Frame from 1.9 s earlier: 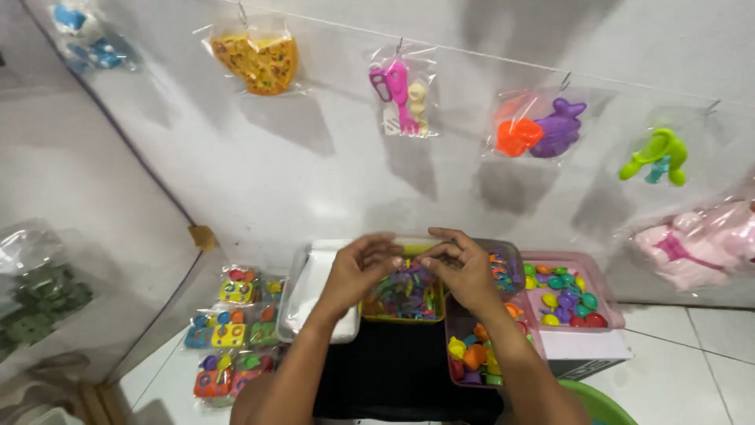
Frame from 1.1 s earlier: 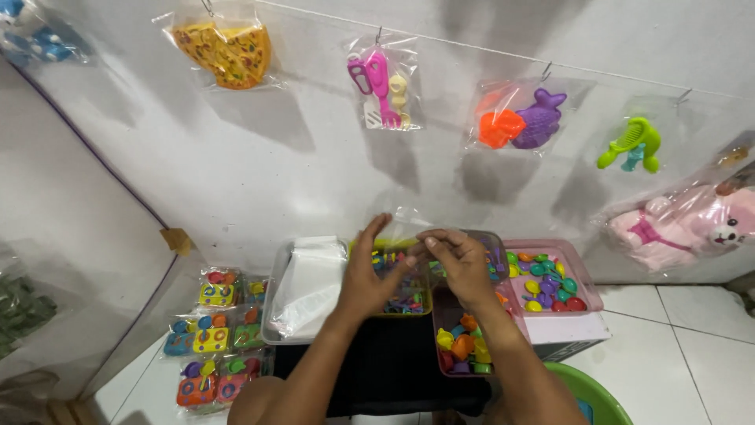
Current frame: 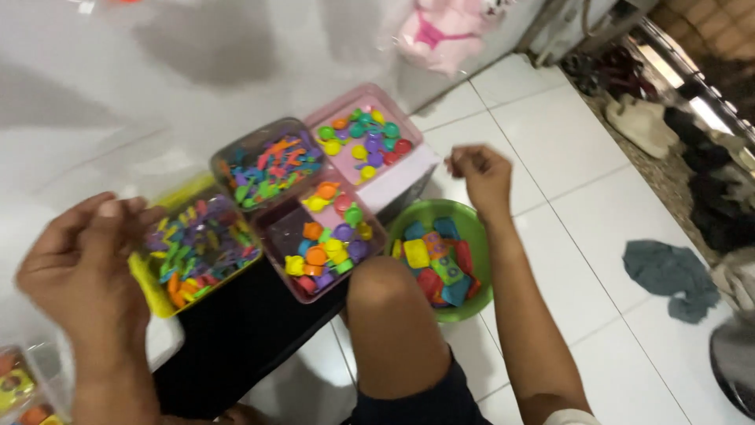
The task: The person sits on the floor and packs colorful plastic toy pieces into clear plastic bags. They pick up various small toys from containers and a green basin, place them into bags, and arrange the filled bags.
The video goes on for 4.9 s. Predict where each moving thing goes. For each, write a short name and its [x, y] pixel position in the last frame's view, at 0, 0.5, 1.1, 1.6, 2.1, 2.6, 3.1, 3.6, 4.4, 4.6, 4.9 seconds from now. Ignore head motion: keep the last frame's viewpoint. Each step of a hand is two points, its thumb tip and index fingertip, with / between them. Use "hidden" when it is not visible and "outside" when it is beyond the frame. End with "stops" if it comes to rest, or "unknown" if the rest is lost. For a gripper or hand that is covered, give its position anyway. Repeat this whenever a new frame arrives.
clear plastic bag: [177, 207] [180, 212] [182, 203] [182, 195] [148, 206] [40, 239] [124, 236] [164, 229] [178, 214] [195, 218] [199, 219]
yellow toy stove: [416, 253] [416, 253] hidden hidden [391, 193] [178, 217] [200, 172] [193, 149] [195, 121] [176, 149] [168, 173]
left hand: [113, 210]/[112, 203] [127, 216]/[132, 204] [141, 207]/[145, 200] [151, 211]/[153, 199] [111, 214]/[105, 204] outside [75, 247]/[77, 236] [136, 239]/[143, 226] [167, 237]/[154, 219] [181, 236]/[167, 219] [185, 235]/[171, 218]
right hand: [456, 157]/[454, 153] [404, 259]/[410, 248] [405, 277]/[407, 255] [411, 259]/[414, 253] [397, 204]/[398, 200] [202, 223]/[205, 216] [213, 166]/[208, 121] [214, 136]/[213, 84] [233, 119]/[237, 81] [211, 142]/[206, 89] [206, 159]/[205, 118]

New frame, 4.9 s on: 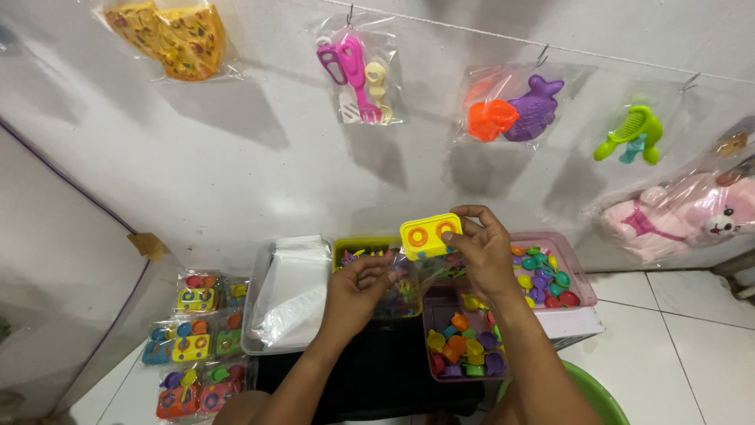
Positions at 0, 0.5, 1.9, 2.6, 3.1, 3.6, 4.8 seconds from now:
clear plastic bag: [407, 269] [417, 276] [404, 282] [402, 285] [408, 272] [411, 258] [405, 251]
yellow toy stove: [431, 236] [421, 244] [424, 236] [415, 251] [413, 268] stops
left hand: [395, 275]/[389, 258] [397, 276]/[397, 265] [391, 266]/[388, 258] [394, 266]/[392, 259] [392, 262]/[393, 257] [403, 267]/[403, 257] [393, 255]/[391, 245]
right hand: [444, 236]/[454, 211] [435, 240]/[445, 221] [443, 236]/[448, 224] [422, 256]/[428, 235] [420, 248]/[420, 246] [422, 243]/[439, 216] [418, 249]/[417, 244]

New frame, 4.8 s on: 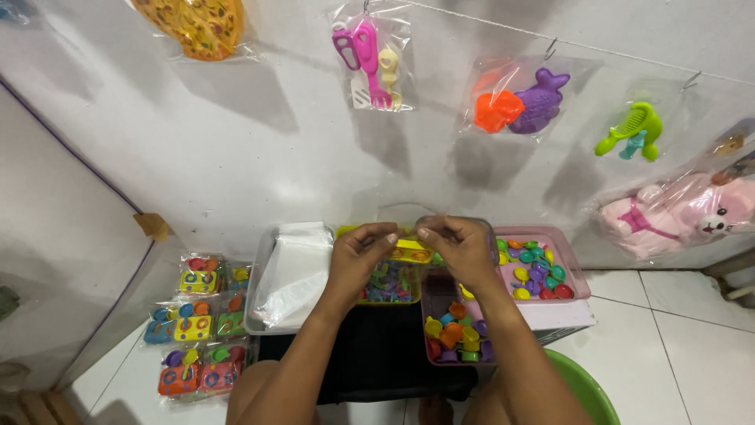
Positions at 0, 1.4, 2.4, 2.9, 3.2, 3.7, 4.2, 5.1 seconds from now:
clear plastic bag: [408, 234] [433, 217] [429, 242] [431, 225] [401, 215] [387, 214] [393, 215] [396, 219]
yellow toy stove: [409, 250] [417, 242] [413, 269] [402, 261] [377, 257] [365, 253] [368, 258] [370, 259]
left hand: [396, 237]/[394, 228] [402, 270]/[401, 255] [402, 243]/[404, 234] [398, 235]/[396, 224] [371, 231]/[369, 223] [358, 230]/[357, 223] [361, 232]/[362, 225] [363, 234]/[365, 229]
right hand: [420, 232]/[420, 227] [433, 223]/[436, 220] [432, 236]/[435, 232] [503, 206]/[495, 198] [472, 234]/[470, 233] [457, 250]/[456, 247] [468, 220]/[464, 213] [465, 240]/[464, 239]

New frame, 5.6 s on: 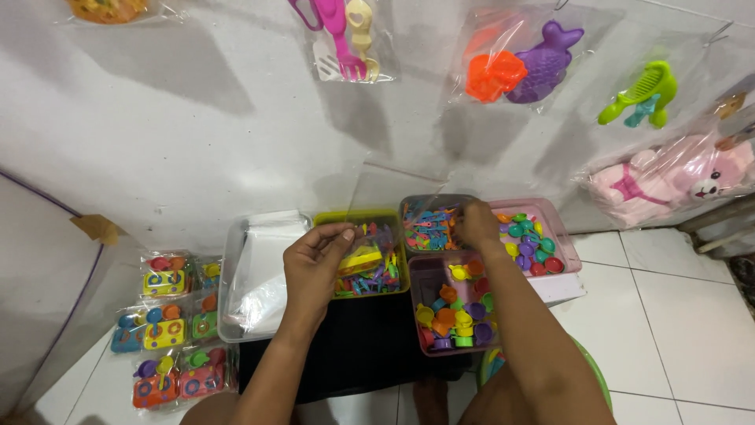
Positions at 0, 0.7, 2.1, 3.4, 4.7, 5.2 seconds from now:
clear plastic bag: [387, 213] [388, 210] [412, 235] [408, 234] [417, 236] [408, 237]
yellow toy stove: [360, 260] [359, 257] [383, 273] stops
blue toy utensil set: hidden [441, 204] [455, 207] [458, 208] [446, 218] [416, 229]
left hand: [350, 235]/[351, 226] [349, 232]/[350, 225] [386, 248]/[384, 238] [384, 249]/[384, 239] [387, 250]/[387, 241] [389, 251]/[390, 243]
right hand: [458, 222]/[458, 220] [457, 201]/[456, 196] [480, 188]/[480, 178] [481, 185]/[478, 177] [464, 206]/[460, 198] [434, 222]/[429, 215]

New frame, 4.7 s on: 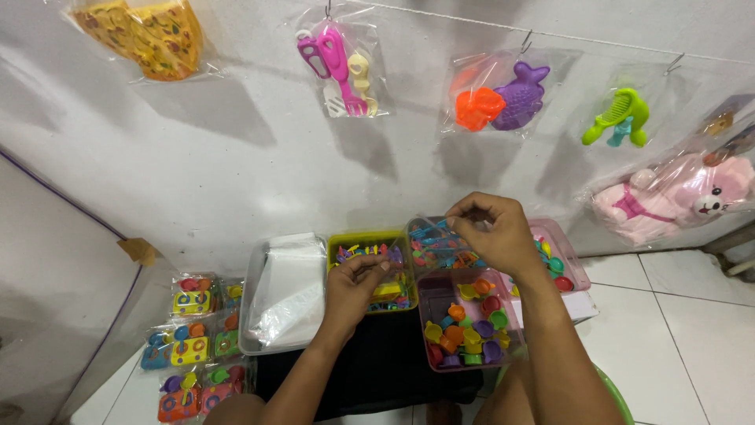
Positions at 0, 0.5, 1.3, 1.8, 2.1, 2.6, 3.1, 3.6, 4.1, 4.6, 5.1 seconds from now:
clear plastic bag: [415, 254] [407, 255] [396, 243] [404, 238] [408, 240] [400, 234] [398, 232] [400, 230] [398, 227] [395, 229] [400, 222]
yellow toy stove: [388, 289] [388, 291] [386, 291] [397, 287] [396, 295] [398, 292] [396, 287] [405, 289] [398, 283] stops
blue toy utensil set: [439, 236] [413, 247] [403, 243] [412, 231] [414, 260] [402, 260] [401, 253] [404, 256] [400, 249] [394, 258] [399, 262]
left hand: [388, 267]/[388, 259] [390, 268]/[391, 261] [374, 256]/[377, 249] [405, 297]/[395, 266] [400, 298]/[398, 283] [402, 295]/[399, 283] [398, 287]/[395, 283] [405, 292]/[401, 291] [403, 285]/[399, 290] [403, 288]/[399, 281] [407, 287]/[398, 276]
right hand: [454, 225]/[450, 218] [428, 240]/[423, 234] [417, 261]/[411, 212] [415, 237]/[418, 201] [423, 227]/[422, 210] [405, 266]/[407, 254] [404, 260]/[409, 247] [391, 268]/[396, 251] [379, 251]/[389, 239] [386, 253]/[386, 238] [411, 242]/[407, 238]

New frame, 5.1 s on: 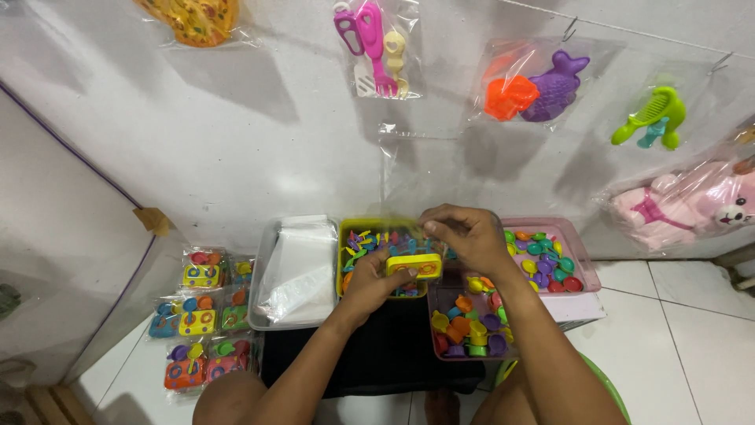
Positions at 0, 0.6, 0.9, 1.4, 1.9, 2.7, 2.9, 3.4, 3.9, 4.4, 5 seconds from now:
clear plastic bag: [419, 207] [417, 209] [403, 201] [404, 202] [420, 225] [424, 228] [416, 237] [358, 181] [376, 185] [365, 205] [374, 220]
yellow toy stove: [414, 267] [413, 266] [411, 264] [412, 264] [425, 270] [365, 242] [359, 243] [316, 218] [317, 220] [318, 223] [326, 229]
blue toy utensil set: [415, 247] [412, 245] [407, 246] [405, 246] [420, 263] [371, 243] [364, 246] [322, 219] [322, 222] [323, 225] [331, 232]
left hand: [422, 271]/[412, 261] [416, 269]/[409, 262] [410, 265]/[407, 258] [407, 262]/[406, 260] [391, 250]/[420, 249] [368, 236]/[358, 226] [362, 238]/[352, 226] [309, 209]/[315, 201] [299, 209]/[313, 198] [302, 212]/[317, 201] [310, 215]/[327, 206]
right hand: [429, 227]/[425, 223] [425, 233]/[422, 232] [418, 240]/[421, 241] [415, 237]/[414, 231] [434, 236]/[434, 228] [556, 194]/[471, 170] [473, 212]/[477, 183] [420, 221]/[417, 220] [389, 253]/[394, 250] [403, 238]/[403, 229] [427, 197]/[390, 219]

